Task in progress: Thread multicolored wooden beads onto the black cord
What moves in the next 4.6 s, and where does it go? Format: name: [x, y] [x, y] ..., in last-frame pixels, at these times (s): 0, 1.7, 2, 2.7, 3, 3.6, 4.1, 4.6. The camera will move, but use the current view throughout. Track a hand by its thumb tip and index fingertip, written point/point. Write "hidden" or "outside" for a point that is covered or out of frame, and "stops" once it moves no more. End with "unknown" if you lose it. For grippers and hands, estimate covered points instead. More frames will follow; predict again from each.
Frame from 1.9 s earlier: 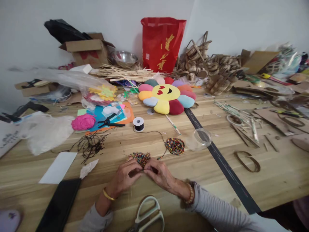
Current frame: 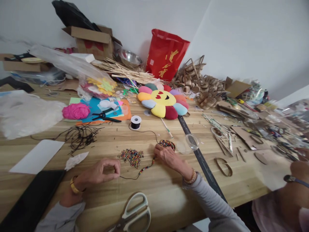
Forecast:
black cord strung with beads: [145, 168] [145, 166] [147, 165] [142, 169] [143, 169] [153, 162] [153, 161] [154, 159]
left hand: [120, 175]/[115, 178] [119, 184]/[118, 186] [123, 180]/[123, 183] [130, 175]/[131, 180] [134, 169]/[134, 173] [137, 156]/[139, 159] [142, 150]/[144, 152] [142, 150]/[143, 153]

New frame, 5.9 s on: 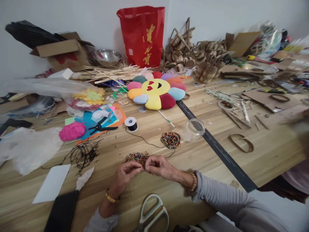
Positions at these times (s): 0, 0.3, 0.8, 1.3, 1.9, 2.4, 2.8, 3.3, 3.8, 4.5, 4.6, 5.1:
small wooden bead: [143, 168] [143, 168] [143, 169] [144, 170] [144, 173] [144, 176] [144, 174] hidden hidden hidden hidden hidden
small wooden bead: hidden hidden hidden hidden hidden hidden hidden hidden hidden [140, 160] [141, 161] [143, 166]
left hand: [141, 170]/[141, 169] [142, 171]/[141, 169] [142, 171]/[141, 170] [142, 172]/[143, 171] [144, 174]/[142, 175] [144, 175]/[143, 177] [143, 173]/[141, 176] [144, 170]/[142, 172] [142, 152]/[143, 155] [140, 162]/[140, 161] [140, 164]/[140, 161] [142, 168]/[142, 166]
right hand: [145, 169]/[148, 170] [145, 170]/[148, 171] [145, 170]/[148, 172] [144, 172]/[148, 173] [143, 178]/[147, 172] [144, 182]/[147, 178] [146, 181]/[146, 179] [144, 174]/[146, 173] [144, 176]/[147, 174] [146, 171]/[148, 172] stops

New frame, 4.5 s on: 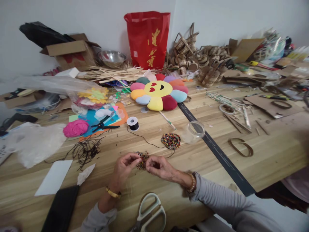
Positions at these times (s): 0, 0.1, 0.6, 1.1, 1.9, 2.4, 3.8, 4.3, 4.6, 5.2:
black cord strung with beads: [157, 160] [157, 161] [158, 160] [157, 161] [157, 161] [157, 161] [153, 167] [151, 169] stops
small wooden bead: [141, 159] [141, 159] [143, 164] [143, 165] [145, 167] [144, 170] hidden hidden hidden hidden
left hand: [140, 160]/[140, 159] [140, 162]/[140, 160] [142, 167]/[142, 165] [142, 168]/[142, 166] [145, 170]/[145, 169] [145, 170]/[143, 173] [146, 151]/[147, 154] [142, 165]/[141, 164] [143, 167]/[142, 166] [143, 168]/[143, 167]

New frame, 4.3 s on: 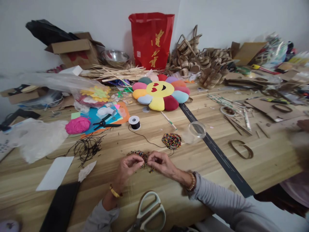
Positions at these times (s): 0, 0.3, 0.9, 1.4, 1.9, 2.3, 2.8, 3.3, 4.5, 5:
black cord strung with beads: [152, 168] [152, 168] [152, 170] [153, 170] [152, 170] [152, 170] [151, 170] [153, 170] [156, 158] [156, 158]
small wooden bead: [144, 162] [144, 163] [146, 164] [145, 164] [146, 165] [146, 166] [146, 168] hidden hidden hidden
left hand: [143, 163]/[142, 162] [144, 165]/[143, 164] [144, 166]/[144, 165] [144, 166]/[144, 166] [146, 167]/[146, 167] [146, 168]/[144, 170] [146, 168]/[144, 171] [146, 163]/[146, 165] [143, 154]/[144, 155] [149, 151]/[150, 154]
right hand: [148, 163]/[149, 165] [147, 165]/[149, 165] [147, 165]/[149, 167] [147, 166]/[149, 168] [146, 167]/[149, 168] [146, 170]/[147, 167] [146, 172]/[147, 170] [151, 166]/[151, 167] [146, 183]/[146, 185] [146, 182]/[146, 183]

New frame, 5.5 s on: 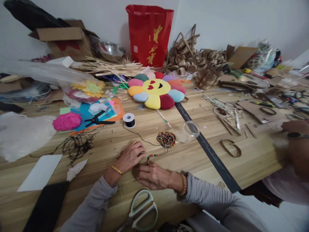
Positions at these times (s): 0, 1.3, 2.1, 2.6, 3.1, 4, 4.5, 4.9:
black cord strung with beads: [150, 157] [152, 156] [152, 157] [147, 164] [145, 168] [144, 169] [149, 159] [148, 159]
small wooden bead: hidden hidden hidden hidden hidden [120, 165] [130, 168] [130, 167]
left hand: [145, 153]/[145, 156] [142, 161]/[144, 162] [137, 164]/[141, 165] [123, 152]/[128, 144] [116, 151]/[125, 144] [120, 165]/[120, 168] [129, 169]/[129, 170] [128, 170]/[129, 169]
right hand: [139, 181]/[139, 181] [142, 174]/[141, 176] [143, 169]/[143, 172] [143, 167]/[143, 170] [143, 165]/[143, 167] [140, 167]/[140, 168] [138, 170]/[139, 172] [135, 170]/[136, 173]

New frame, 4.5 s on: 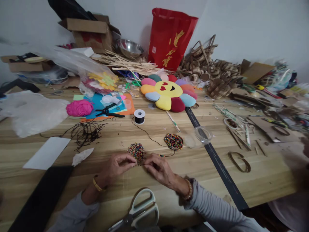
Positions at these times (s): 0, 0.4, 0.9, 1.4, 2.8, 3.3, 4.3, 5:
black cord strung with beads: [157, 157] [156, 156] [156, 156] [156, 156] [154, 157] [154, 157] [149, 161] [149, 161]
left hand: [135, 163]/[136, 164] [135, 164]/[135, 163] [134, 164]/[135, 163] [134, 165]/[135, 164] [139, 168]/[136, 170] [138, 168]/[135, 170] [144, 154]/[146, 156] [141, 153]/[142, 154]
right hand: [146, 166]/[145, 169] [142, 165]/[142, 168] [142, 166]/[141, 169] [142, 166]/[141, 169] [139, 173]/[139, 173] [139, 171]/[139, 171] [150, 156]/[151, 160] [148, 159]/[149, 162]

